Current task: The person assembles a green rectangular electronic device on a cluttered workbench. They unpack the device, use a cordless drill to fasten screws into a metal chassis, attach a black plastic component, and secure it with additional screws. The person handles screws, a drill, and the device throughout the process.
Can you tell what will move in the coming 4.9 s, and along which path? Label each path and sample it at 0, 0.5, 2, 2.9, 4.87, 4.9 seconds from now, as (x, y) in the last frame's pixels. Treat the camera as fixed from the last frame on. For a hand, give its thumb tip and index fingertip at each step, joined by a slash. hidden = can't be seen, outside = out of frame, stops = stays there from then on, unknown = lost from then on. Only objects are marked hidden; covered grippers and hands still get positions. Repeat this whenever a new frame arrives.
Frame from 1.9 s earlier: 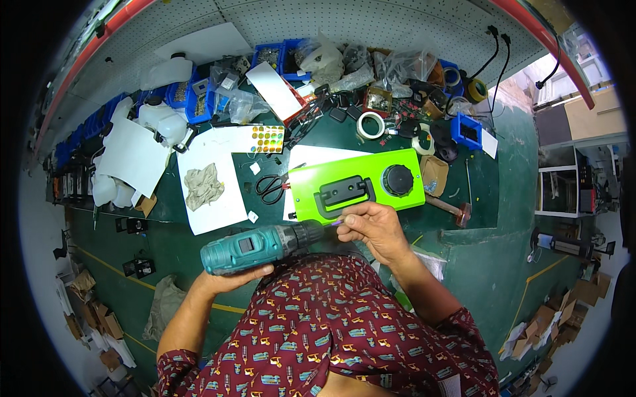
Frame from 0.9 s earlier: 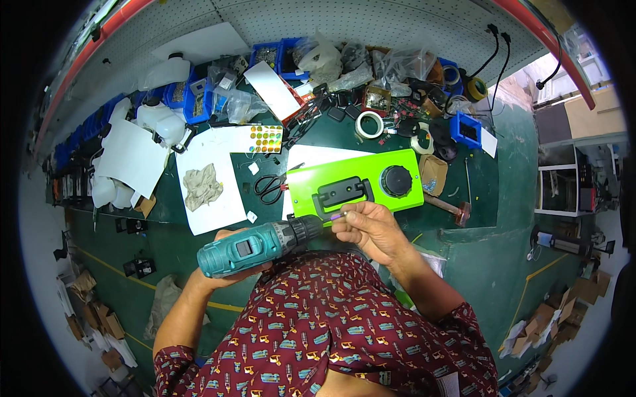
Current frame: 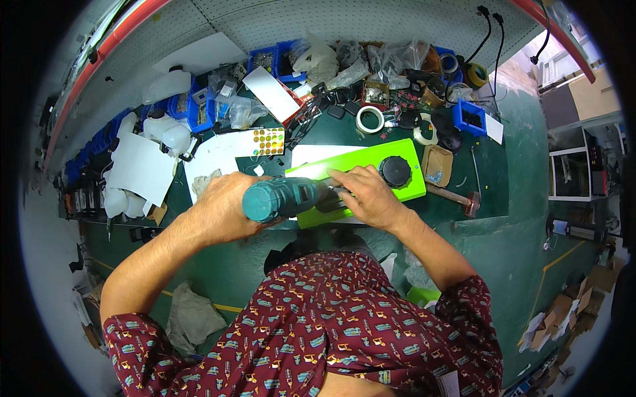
teal cordless drill: (280, 198) (298, 172) (302, 178) (230, 215) (209, 231) (208, 231)
left hand: (276, 221)/(273, 200) (293, 201)/(287, 181) (295, 209)/(294, 189) (237, 226)/(238, 219) (214, 235)/(216, 228) (213, 234)/(215, 227)
right hand: (342, 198)/(331, 173) (346, 213)/(341, 198) (346, 213)/(344, 203) (251, 127)/(252, 125) (223, 117)/(224, 119) (223, 117)/(224, 119)

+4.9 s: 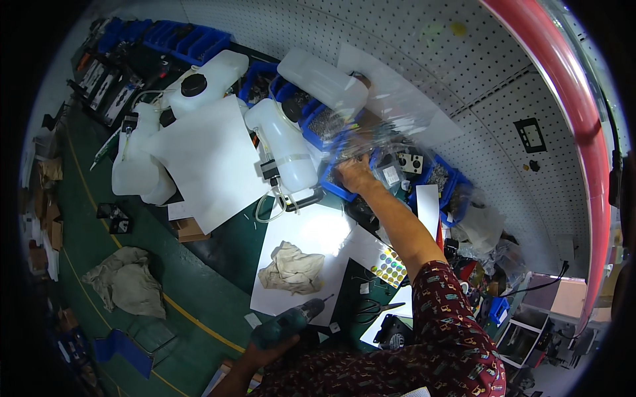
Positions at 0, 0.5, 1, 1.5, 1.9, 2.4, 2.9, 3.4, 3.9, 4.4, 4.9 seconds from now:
teal cordless drill: (284, 326) (284, 326) (283, 324) (285, 325) (286, 326) (285, 319) (361, 348) (380, 374) (377, 372) (376, 381) (412, 372)
small screw: hidden hidden hidden hidden hidden hidden (434, 361) (441, 379) (439, 379) (426, 383) hidden
left hand: (297, 340)/(293, 324) (298, 340)/(293, 327) (297, 338)/(292, 326) (299, 339)/(294, 324) (298, 341)/(293, 327) (288, 336)/(286, 326) (365, 370)/(367, 357) (389, 393)/(388, 384) (383, 392)/(384, 381) (382, 390)/(391, 381) (408, 389)/(418, 378)
right hand: (346, 175)/(341, 174) (351, 166)/(345, 162) (346, 169)/(344, 167) (347, 174)/(345, 171) (347, 172)/(343, 172) (366, 209)/(360, 202) (435, 365)/(435, 358) (443, 380)/(445, 375) (442, 380)/(441, 374) (429, 384)/(428, 379) (444, 371)/(451, 365)

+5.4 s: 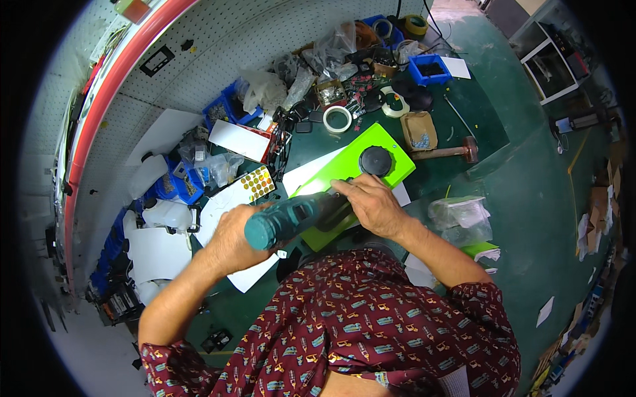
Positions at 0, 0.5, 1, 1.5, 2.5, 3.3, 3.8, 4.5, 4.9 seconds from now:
teal cordless drill: (286, 218) (301, 202) (293, 197) (297, 200) (259, 239) (248, 256) stops
green device with black handle: (350, 185) (350, 185) (350, 185) (350, 185) (350, 185) (348, 185) (342, 181) (342, 173) (456, 117)
wooden-handled hammer: (452, 152) (452, 152) (452, 152) (452, 152) (452, 152) (452, 152) (447, 153) (436, 170) (446, 161)
left hand: (286, 242)/(279, 223) (292, 227)/(283, 207) (295, 226)/(293, 209) (303, 226)/(296, 209) (256, 255)/(246, 240) (294, 226)/(283, 205) (321, 203)/(308, 203) (314, 192)/(297, 192) (444, 133)/(434, 124)
right hand: (353, 201)/(336, 184) (354, 206)/(350, 195) (352, 205)/(349, 196) (354, 204)/(351, 195) (367, 205)/(370, 195) (456, 171)/(465, 163) (450, 147)/(460, 132) (431, 163)/(437, 153) (471, 145)/(463, 147)

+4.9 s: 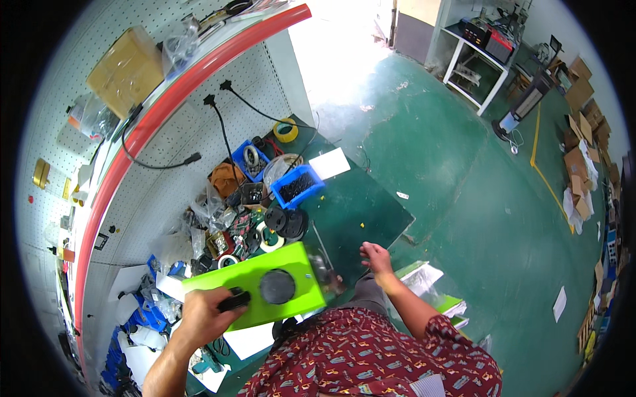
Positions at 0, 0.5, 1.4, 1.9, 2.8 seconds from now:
green device with black handle: (256, 288) (367, 226) (367, 205) (361, 190) (361, 190)
thin power lead with clip: (364, 159) (364, 159) (364, 159) (351, 153) (345, 174)
thin power lead: hidden hidden (311, 119) (314, 126) (321, 138)
left hand: (242, 311)/(233, 305) (365, 232)/(361, 224) (364, 206)/(364, 199) (316, 126)/(309, 121) (318, 138)/(318, 140)
right hand: (365, 243)/(361, 245) (414, 234)/(400, 236) (417, 232)/(413, 235) (350, 138)/(349, 144) (338, 159)/(346, 159)

